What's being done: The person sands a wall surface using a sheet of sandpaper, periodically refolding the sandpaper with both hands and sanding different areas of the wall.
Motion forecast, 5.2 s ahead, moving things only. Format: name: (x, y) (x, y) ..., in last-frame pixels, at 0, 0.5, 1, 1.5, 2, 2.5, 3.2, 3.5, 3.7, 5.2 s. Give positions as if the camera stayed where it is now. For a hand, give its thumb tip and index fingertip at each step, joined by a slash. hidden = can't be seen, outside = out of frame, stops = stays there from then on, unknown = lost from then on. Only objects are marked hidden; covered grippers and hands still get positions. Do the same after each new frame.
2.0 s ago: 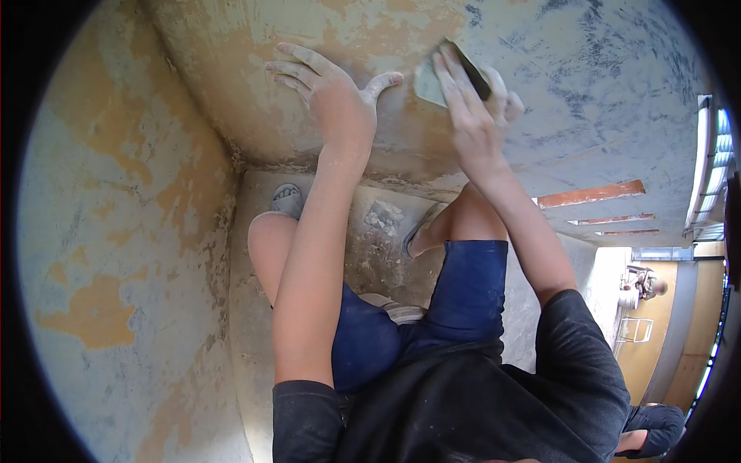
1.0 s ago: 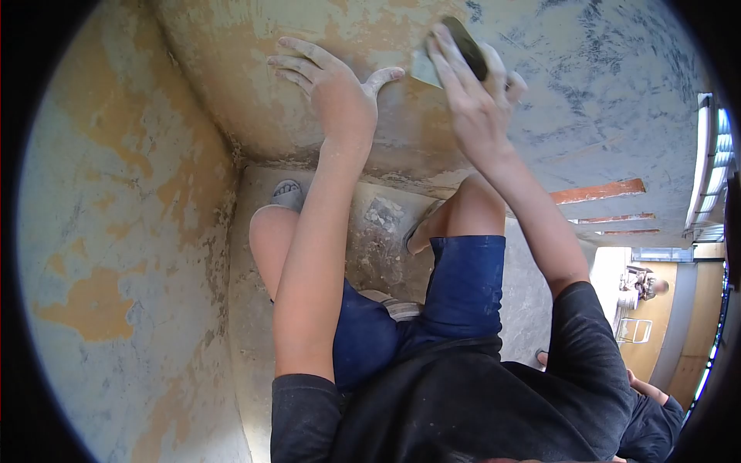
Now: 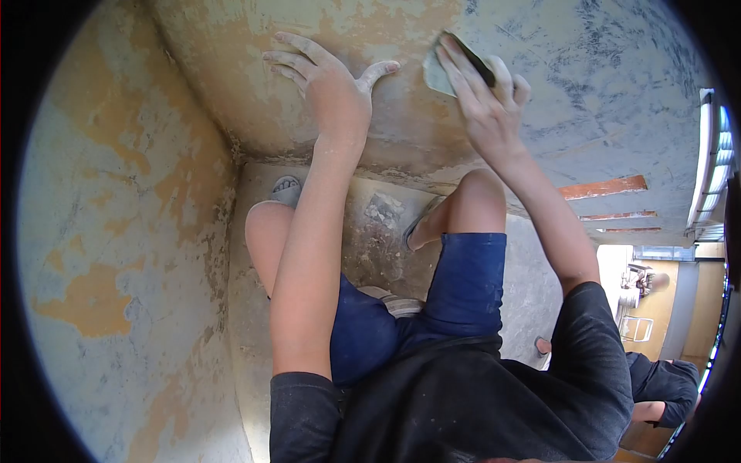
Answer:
folded gray sandpaper sheet: (457, 66) (469, 69) (454, 59) (427, 50) (462, 66) (471, 83) (474, 70) (478, 60) (493, 54) (477, 60)
right hand: (464, 81)/(448, 51) (475, 84)/(455, 54) (465, 77)/(443, 47) (445, 70)/(413, 41) (472, 83)/(450, 53) (476, 100)/(459, 68) (477, 87)/(465, 59) (479, 75)/(467, 45) (490, 75)/(475, 41) (484, 82)/(463, 54)

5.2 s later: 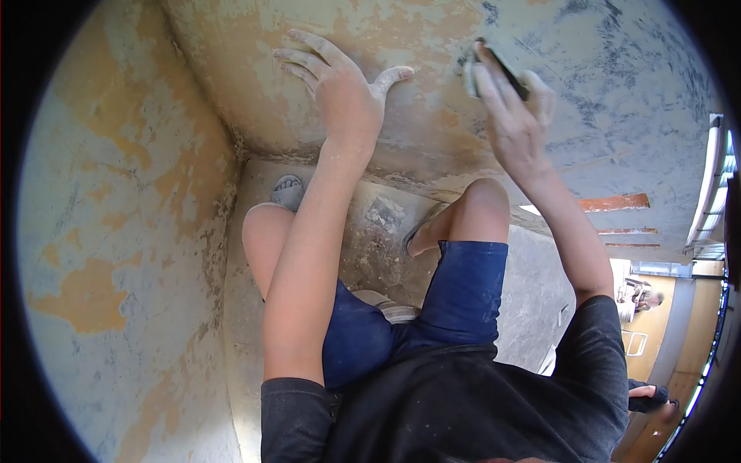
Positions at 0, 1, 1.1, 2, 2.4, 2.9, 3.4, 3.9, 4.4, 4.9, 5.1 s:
folded gray sandpaper sheet: (492, 72) (470, 74) (502, 71) (496, 64) (463, 74) (482, 68) (499, 64) (490, 72) (449, 82) (480, 70) (492, 68)
right hand: (497, 94)/(479, 64) (474, 97)/(454, 75) (497, 90)/(480, 67) (485, 88)/(470, 66) (463, 97)/(446, 73) (474, 92)/(465, 66) (485, 88)/(477, 64) (470, 97)/(459, 72) (453, 102)/(434, 75) (473, 92)/(459, 55) (479, 84)/(465, 47)

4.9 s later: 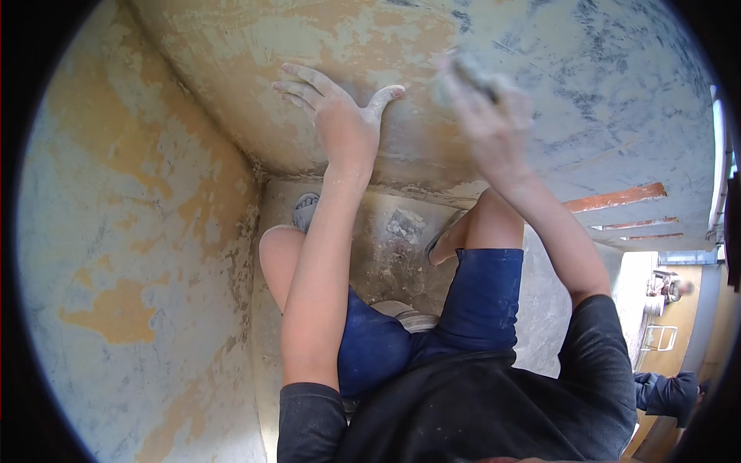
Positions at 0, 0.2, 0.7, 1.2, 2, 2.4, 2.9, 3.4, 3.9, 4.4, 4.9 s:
folded gray sandpaper sheet: (465, 79) (475, 76) (442, 96) (486, 69) (463, 82) (492, 61) (437, 106) (417, 173) (441, 198) (465, 198) (471, 195)
right hand: (462, 102)/(441, 68) (466, 94)/(444, 59) (451, 105)/(424, 73) (483, 88)/(477, 54) (458, 94)/(441, 59) (473, 89)/(467, 47) (438, 121)/(412, 91) (417, 192)/(406, 169) (441, 180)/(434, 177) (466, 182)/(459, 176) (466, 189)/(459, 175)

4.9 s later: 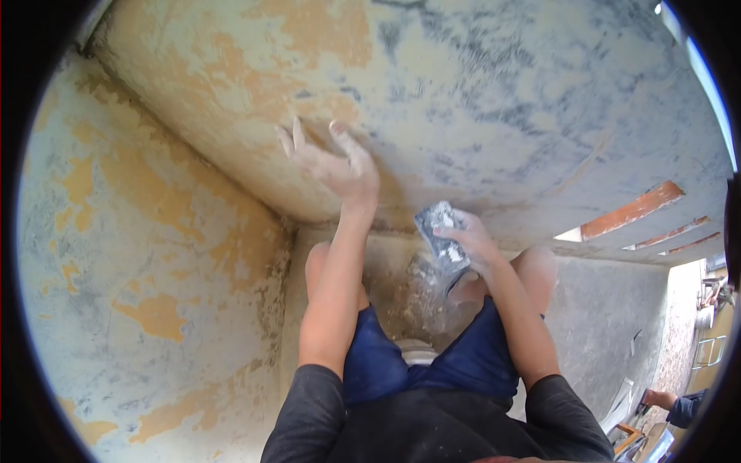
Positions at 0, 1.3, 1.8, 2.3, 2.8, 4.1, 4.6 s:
folded gray sandpaper sheet: (443, 236) (441, 221) (435, 227) (434, 219) (444, 235) (460, 202) (455, 202)
left hand: (343, 121)/(296, 118) (421, 195)/(414, 203) (430, 219)/(428, 200) (431, 209)/(424, 211) (444, 202)/(445, 210) (449, 190)/(444, 191) (443, 182)/(437, 188)
right hand: (435, 230)/(432, 218) (462, 223)/(455, 213) (440, 222)/(435, 216) (448, 212)/(445, 205) (453, 212)/(451, 198) (466, 191)/(474, 191) (457, 186)/(465, 194)

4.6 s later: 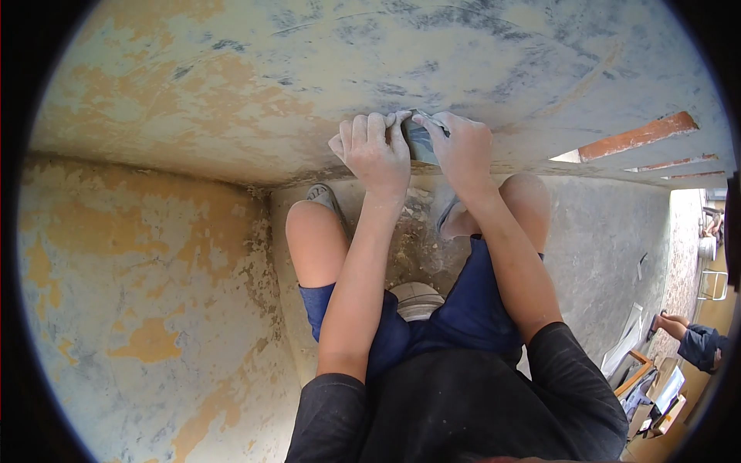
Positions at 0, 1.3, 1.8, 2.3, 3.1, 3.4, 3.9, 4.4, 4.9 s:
folded gray sandpaper sheet: (420, 138) (431, 137) (418, 135) (433, 136) (439, 137) (431, 133) (451, 138) (432, 133) (419, 137)
left hand: (400, 116)/(393, 125) (415, 110)/(399, 126) (403, 109)/(384, 126) (415, 108)/(396, 124) (419, 104)/(398, 119) (413, 108)/(389, 124) (435, 111)/(417, 124) (416, 108)/(395, 124) (401, 110)/(381, 126)
right hand: (421, 118)/(433, 125) (433, 118)/(438, 122) (426, 118)/(434, 122) (432, 119)/(441, 120) (437, 117)/(443, 116) (435, 121)/(441, 120) (453, 123)/(458, 123) (436, 119)/(441, 121) (420, 120)/(427, 121)

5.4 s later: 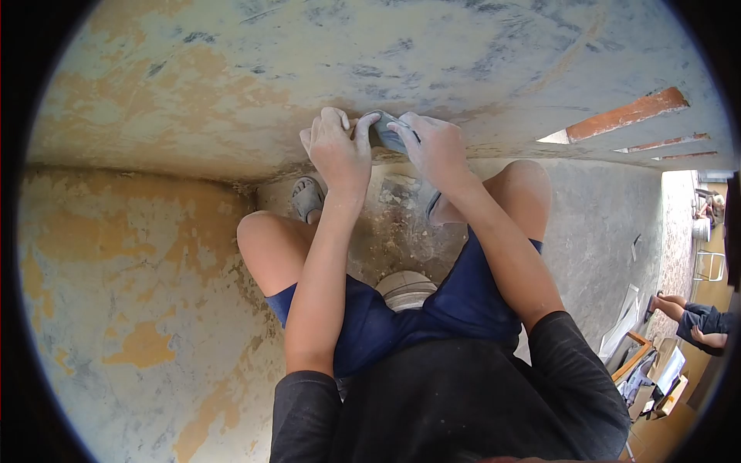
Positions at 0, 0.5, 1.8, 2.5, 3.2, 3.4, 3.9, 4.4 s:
folded gray sandpaper sheet: (391, 132) (381, 126) (399, 126) (362, 129) (397, 125) (402, 127) (419, 126) (416, 125)
left hand: (373, 116)/(348, 125) (362, 106)/(345, 125) (379, 101)/(362, 118) (338, 107)/(321, 128) (375, 103)/(357, 119) (375, 102)/(359, 119) (399, 102)/(382, 116) (397, 102)/(383, 118)
right hand: (393, 128)/(403, 131) (389, 116)/(393, 112) (409, 112)/(403, 109) (377, 115)/(375, 112) (401, 108)/(405, 106) (408, 109)/(413, 108) (425, 113)/(432, 110) (419, 111)/(426, 112)

